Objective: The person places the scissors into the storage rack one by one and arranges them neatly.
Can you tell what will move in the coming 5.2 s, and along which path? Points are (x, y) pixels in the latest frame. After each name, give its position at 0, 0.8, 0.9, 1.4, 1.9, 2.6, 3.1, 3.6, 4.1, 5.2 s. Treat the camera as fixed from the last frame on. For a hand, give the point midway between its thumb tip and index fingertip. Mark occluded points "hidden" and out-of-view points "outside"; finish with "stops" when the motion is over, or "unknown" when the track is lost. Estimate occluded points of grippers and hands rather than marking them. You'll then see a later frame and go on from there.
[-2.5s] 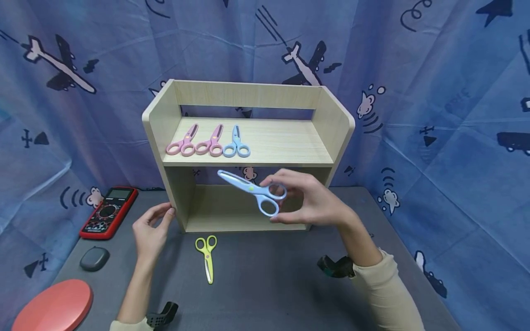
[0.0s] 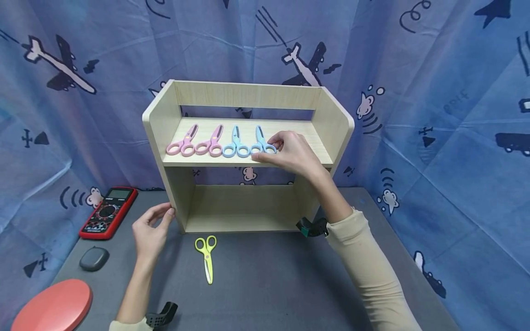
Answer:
yellow scissors: (207, 256) (207, 256) (207, 256) (207, 256) (207, 256) (207, 256) (205, 257) (205, 261) (214, 264) (246, 225)
right hand: (271, 152) (268, 172) (262, 183) (233, 230) (221, 251) (221, 249) (220, 246) (220, 249) (227, 258) (264, 237)

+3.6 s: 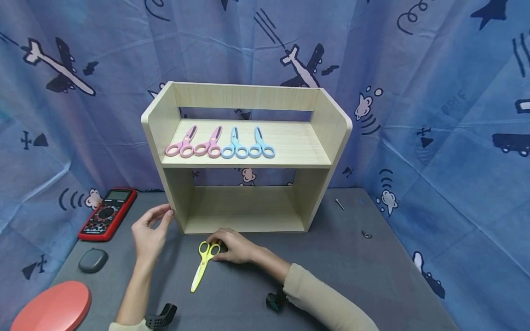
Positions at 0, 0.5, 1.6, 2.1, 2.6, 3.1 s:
yellow scissors: (204, 262) (213, 266) (245, 225) (280, 146) (288, 141) (286, 143)
right hand: (219, 250) (226, 259) (263, 238) (290, 161) (293, 147) (292, 150)

